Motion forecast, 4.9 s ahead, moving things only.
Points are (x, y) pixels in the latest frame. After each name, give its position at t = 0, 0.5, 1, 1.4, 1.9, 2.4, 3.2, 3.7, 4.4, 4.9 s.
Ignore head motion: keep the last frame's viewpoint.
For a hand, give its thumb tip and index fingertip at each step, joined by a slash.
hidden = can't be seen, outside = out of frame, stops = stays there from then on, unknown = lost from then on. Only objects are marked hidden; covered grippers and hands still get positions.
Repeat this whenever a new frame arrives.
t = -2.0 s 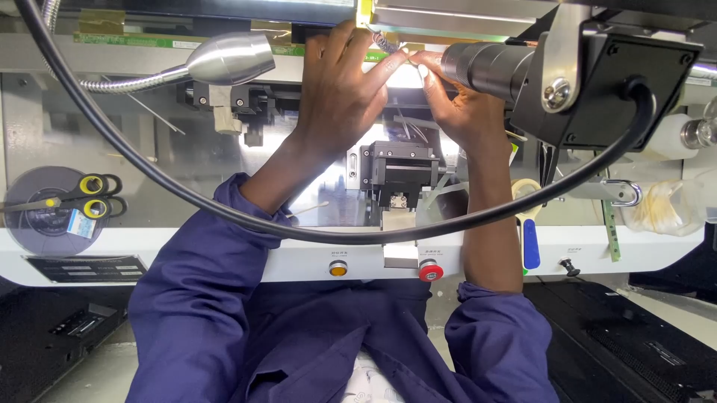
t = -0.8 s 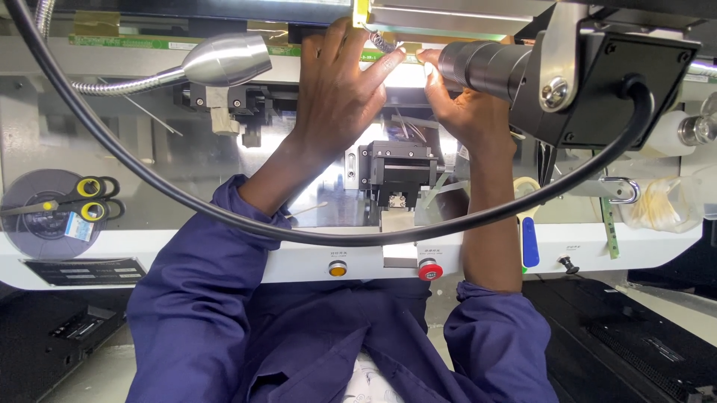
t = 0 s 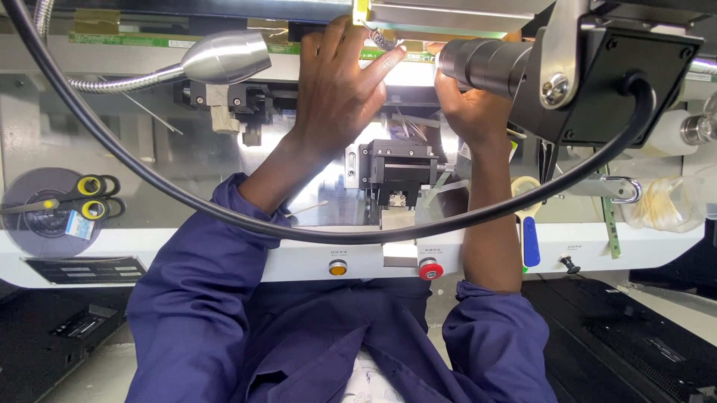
left hand: (366, 76)/(397, 44) (368, 76)/(397, 45) (367, 76)/(398, 43) (364, 76)/(398, 45) (368, 78)/(369, 67) (348, 253)/(342, 246) (343, 272)/(329, 273) stops
right hand: (443, 67)/(436, 52) (428, 62)/(418, 58) (428, 63)/(417, 59) (429, 63)/(417, 55) (448, 57)/(438, 49) (472, 63)/(477, 51) (488, 66)/(517, 29) (492, 69)/(537, 22) (498, 61)/(511, 92) (493, 62)/(504, 96)

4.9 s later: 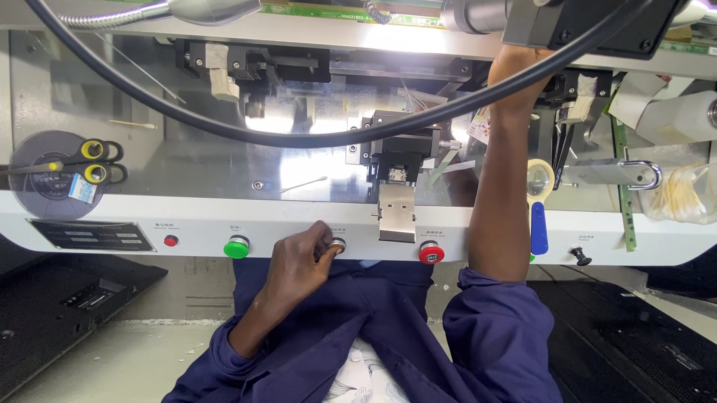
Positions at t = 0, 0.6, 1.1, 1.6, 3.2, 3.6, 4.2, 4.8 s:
long green circuit board strip: (412, 20) (412, 23) (412, 24) (411, 23) hidden hidden (423, 71) (423, 71)
right hand: (506, 33)/(517, 70) (512, 52)/(517, 73) (521, 46)/(518, 64) (522, 42)/(521, 63) unknown

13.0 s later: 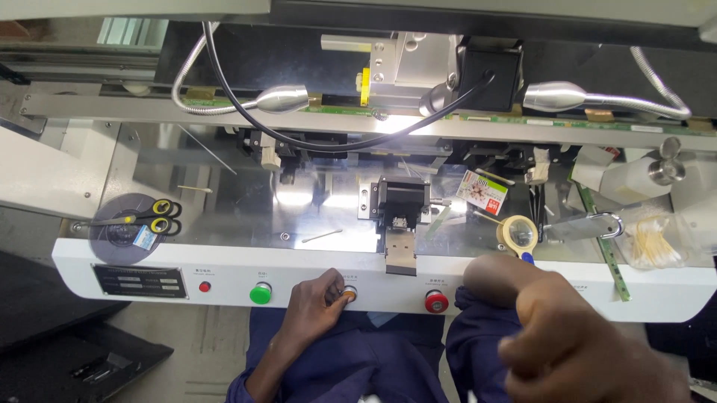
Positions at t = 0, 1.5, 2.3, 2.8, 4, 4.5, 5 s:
long green circuit board strip: (401, 113) (401, 113) (401, 113) (401, 113) (414, 121) (408, 120) (403, 117)

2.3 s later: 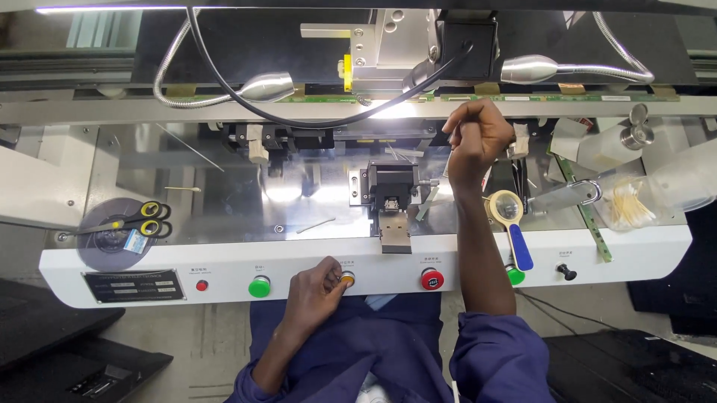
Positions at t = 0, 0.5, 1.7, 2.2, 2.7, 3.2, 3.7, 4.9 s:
left hand: (350, 283)/(337, 279) (350, 283)/(338, 278) (352, 280)/(338, 278) (351, 280)/(340, 276) (348, 281)/(337, 273) (368, 116)/(366, 118) (352, 93)/(349, 99) (363, 108)/(380, 88)
right hand: (463, 128)/(447, 128) (447, 96)/(439, 99) (425, 103)/(419, 98) (426, 105)/(417, 101) (426, 106)/(417, 101) (417, 95)/(422, 102) (417, 106)/(420, 118) (413, 96)/(400, 96)

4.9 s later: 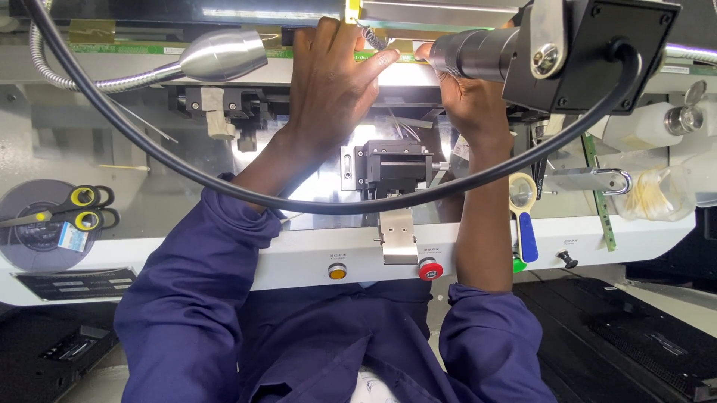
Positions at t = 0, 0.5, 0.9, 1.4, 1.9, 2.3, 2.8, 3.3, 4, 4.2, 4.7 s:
long green circuit board strip: (408, 57) (407, 58) (407, 57) (406, 58) (408, 58) (409, 58) (409, 58) (402, 58) (391, 57) stops
left hand: (365, 74)/(392, 48) (363, 72)/(391, 49) (363, 73)/(391, 49) (360, 71)/(390, 48) (361, 73)/(390, 47) (360, 73)/(390, 48) (365, 74)/(393, 48) (362, 68)/(394, 49) (341, 56)/(370, 51) stops
right hand: (437, 61)/(416, 58) (444, 62)/(420, 51) (438, 62)/(419, 56) (432, 62)/(417, 59) (444, 65)/(425, 52) (457, 67)/(434, 41) (455, 67)/(447, 71) (419, 75)/(409, 59) stops

